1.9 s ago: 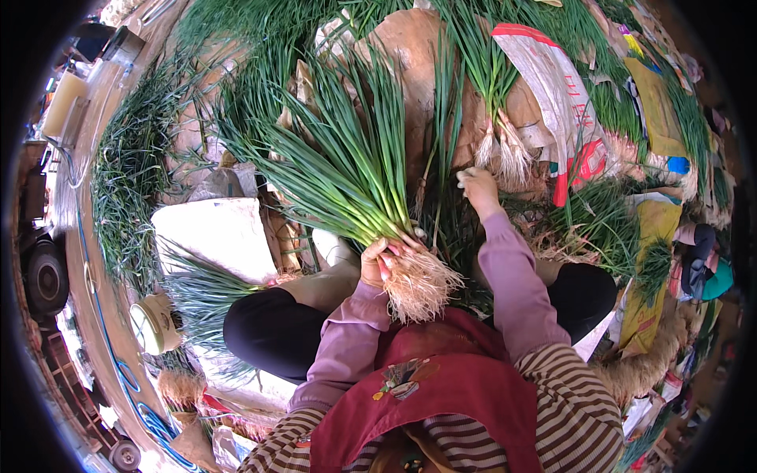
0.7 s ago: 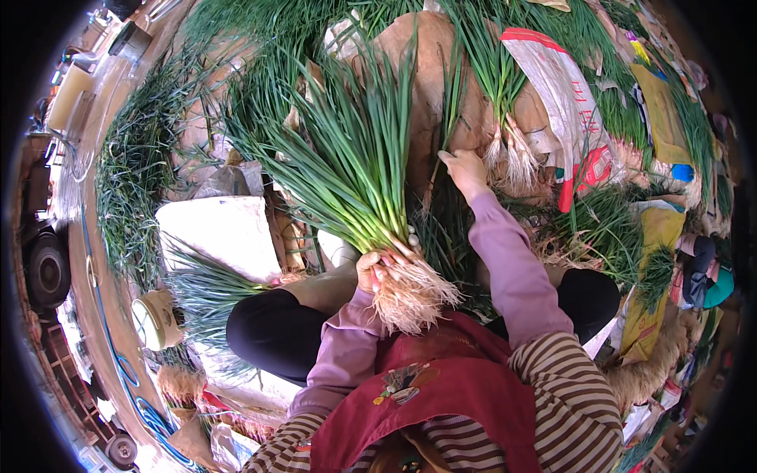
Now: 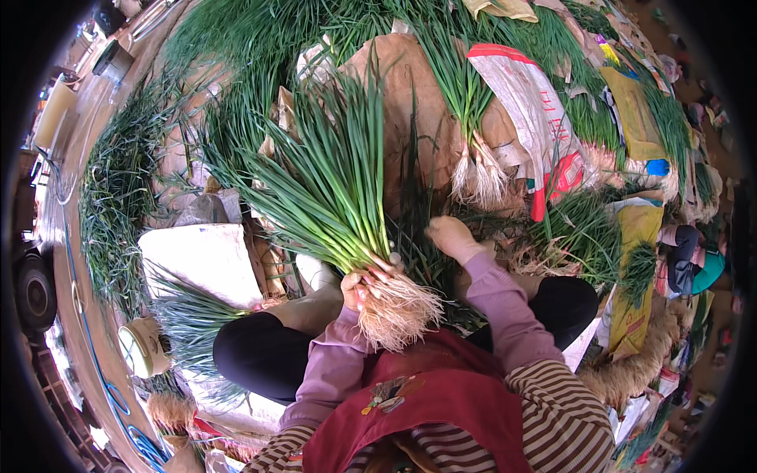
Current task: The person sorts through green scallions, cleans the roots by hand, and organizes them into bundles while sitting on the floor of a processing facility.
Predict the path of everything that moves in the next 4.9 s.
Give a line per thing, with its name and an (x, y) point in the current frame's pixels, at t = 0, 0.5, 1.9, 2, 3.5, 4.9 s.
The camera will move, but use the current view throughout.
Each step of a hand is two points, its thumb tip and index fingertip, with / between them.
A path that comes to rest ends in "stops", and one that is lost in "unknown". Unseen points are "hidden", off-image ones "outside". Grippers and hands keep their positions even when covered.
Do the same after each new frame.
large bundle of cleaned scallions: (343, 225) (346, 225) (348, 220) (350, 219) (351, 216) (359, 218)
single scallion: hidden hidden hidden hidden (461, 114) (407, 193)
left hand: (356, 270)/(380, 259) (362, 269)/(386, 256) (361, 271)/(384, 249) (364, 270)/(386, 248) (370, 266)/(400, 242) (364, 269)/(380, 269)
right hand: (426, 229)/(435, 230) (430, 231)/(433, 228) (458, 167)/(464, 173) (459, 166)/(465, 171) (463, 159)/(468, 166) (405, 226)/(414, 231)

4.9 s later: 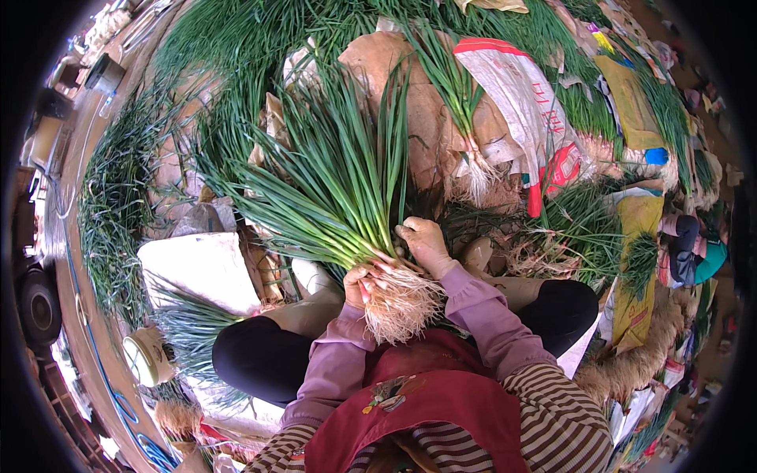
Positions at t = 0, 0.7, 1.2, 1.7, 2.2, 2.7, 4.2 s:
single scallion: hidden hidden (463, 121) (461, 121) (404, 197) hidden hidden
single scallion: hidden hidden hidden hidden (469, 123) (469, 123) (400, 192)
left hand: (357, 273)/(373, 273) (361, 273)/(385, 245) (366, 270)/(388, 254) (364, 267)/(391, 243) (359, 270)/(375, 272) (343, 285)/(369, 252) (368, 275)/(376, 269)
right hand: (399, 228)/(408, 233) (420, 246)/(423, 248) (414, 230)/(414, 229) (464, 170)/(469, 167) (404, 231)/(412, 234) (448, 206)/(454, 202) (395, 212)/(392, 219)

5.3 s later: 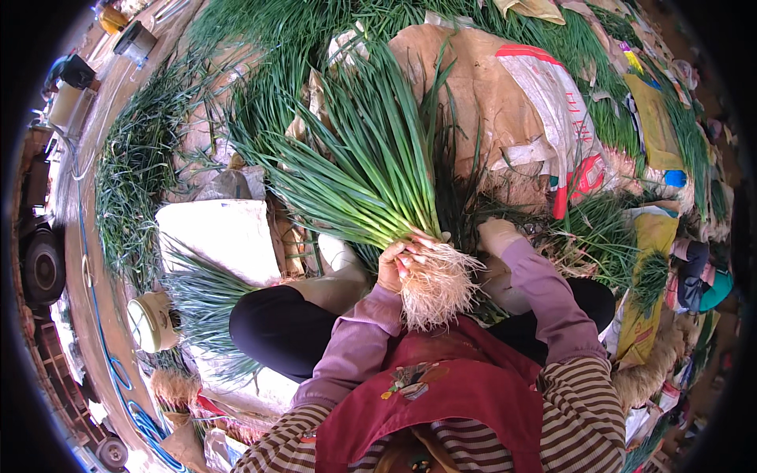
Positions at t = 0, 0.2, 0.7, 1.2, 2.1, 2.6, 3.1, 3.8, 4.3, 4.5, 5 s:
large bundle of cleaned scallions: (388, 201) (384, 216) (381, 247) (391, 210) (280, 299) (217, 300) (142, 287) (210, 395) (224, 339) stops
brown paper sack: (467, 97) (467, 97) (467, 97) (467, 97) (467, 97) (467, 97) (467, 97) (467, 97) (467, 97) (467, 97) (435, 93)
left hand: (397, 244)/(418, 234) (392, 238)/(417, 241) (367, 249)/(390, 229) (385, 192)/(412, 180) (261, 307)/(290, 307) (222, 313)/(232, 303) (122, 331)/(124, 328) (290, 343)/(292, 341) (312, 332)/(313, 332) (292, 346)/(296, 346) (278, 353)/(279, 356)
right hand: (477, 236)/(481, 230) (445, 235)/(445, 228) (442, 252)/(425, 231) (491, 303)/(482, 315) (436, 172)/(415, 173) (307, 335)/(284, 310) (407, 207)/(392, 202) (478, 225)/(478, 217) (477, 250)/(478, 244) (469, 238)/(469, 231) (502, 144)/(516, 131)

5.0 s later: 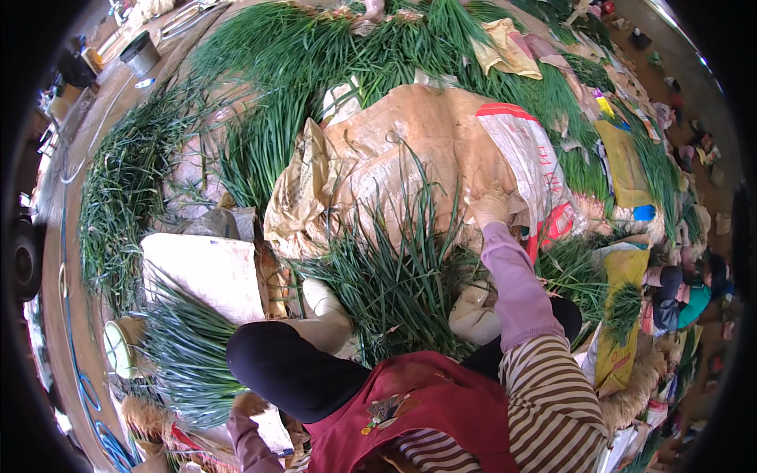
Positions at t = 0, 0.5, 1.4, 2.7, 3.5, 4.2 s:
brown paper sack: (420, 154) (433, 176) (684, 302) (524, 403) stops
white sack with red border: (535, 166) (535, 166) (535, 166) (540, 160) (584, 182) (602, 205)
left hand: (257, 393)/(257, 396) (342, 278)/(350, 249) (409, 271)/(409, 251) (386, 309)/(378, 299) (390, 301)/(393, 298) (464, 259)/(462, 257)
right hand: (477, 200)/(490, 187) (477, 200)/(472, 192) unknown

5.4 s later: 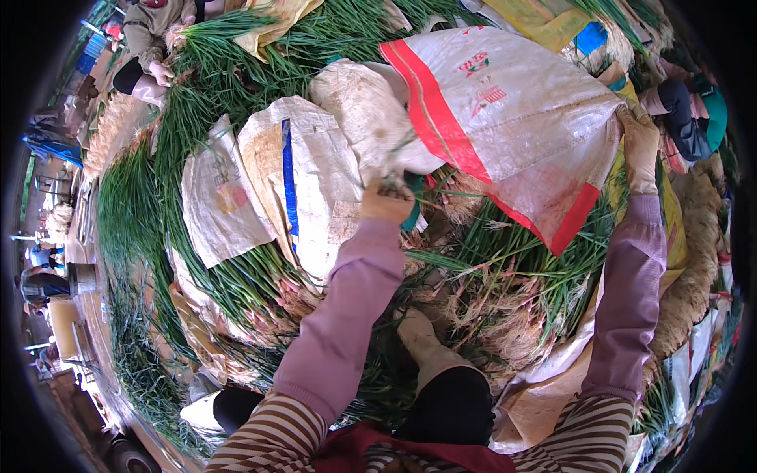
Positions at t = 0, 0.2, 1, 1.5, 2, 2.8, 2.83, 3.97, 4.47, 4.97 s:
white sack with red border: (515, 124) (517, 120) (424, 116) (407, 155) (448, 100) (488, 101) (488, 101) (488, 101) hidden hidden
white sack with blue stripe: (302, 183) (264, 188) (254, 210) (253, 212) (258, 211) (301, 184) (301, 184) (301, 184) (301, 184) hidden
stained white woven sack: (373, 118) (288, 135) (281, 149) (280, 149) (285, 149) (376, 129) (376, 129) (376, 129) hidden hidden
orange and white printed sack: (414, 148) (414, 148) (414, 148) (414, 148) (414, 148) hidden hidden (423, 122) (161, 174) (259, 257)
left hand: (374, 179)/(382, 175) (303, 197)/(297, 202) (285, 219)/(284, 216) (285, 220)/(284, 214) (288, 222)/(288, 217) (389, 249)/(406, 247) (389, 238)/(407, 235) (429, 219)/(439, 186) unknown
right hand: (621, 107)/(616, 97) (617, 104)/(619, 95) (503, 159)/(506, 160) (388, 307)/(389, 309) (458, 167)/(469, 154) (403, 224)/(413, 224) (401, 235)/(410, 234) (555, 129)/(548, 113) (241, 221)/(237, 160) (333, 163)/(334, 149)

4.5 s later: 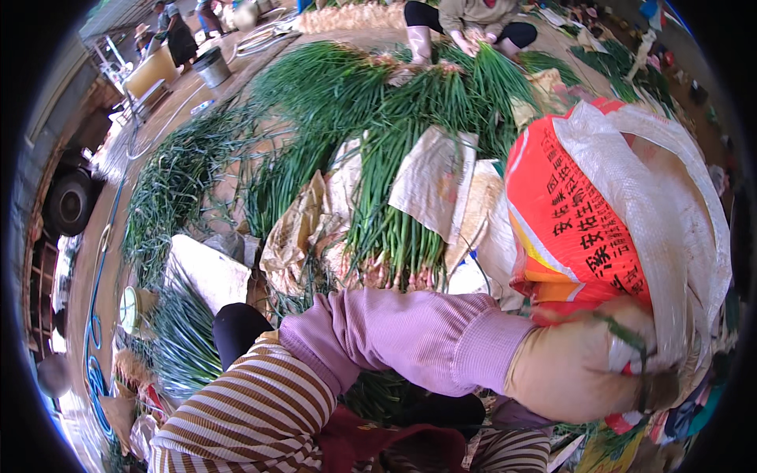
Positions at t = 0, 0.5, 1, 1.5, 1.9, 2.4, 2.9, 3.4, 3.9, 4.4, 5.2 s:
orange and white printed sack: (603, 225) (430, 244) (381, 305) (372, 293) (299, 299) (299, 289) (308, 301) (348, 311) (294, 306) stops
heap of pink-rooted scallions: hidden (424, 187) (392, 213) (385, 202) (397, 200) (377, 185) (380, 205) (337, 228) (330, 222) stops
single scallion: hidden hidden hidden hidden hidden hidden hidden (322, 242) (325, 240) (296, 301) (313, 303)
left hand: (653, 399)/(657, 387) (437, 305)/(439, 303) (329, 340)/(336, 338) (336, 338)/(339, 335) (331, 327)/(316, 311) (324, 337)/(324, 332) (345, 333)/(344, 310) (325, 333)/(323, 325) (302, 320)/(300, 309) (314, 331)/(320, 335) (323, 343)/(324, 350)
right hand: (585, 261)/(597, 242) (522, 247)/(528, 240) (516, 243)/(519, 234) (411, 289)/(440, 259) (446, 250)/(464, 243) (425, 249)/(450, 232) (464, 223)/(471, 239) (399, 256)/(398, 248) (331, 285)/(335, 292) (313, 316)/(315, 324) (352, 338)/(358, 339)

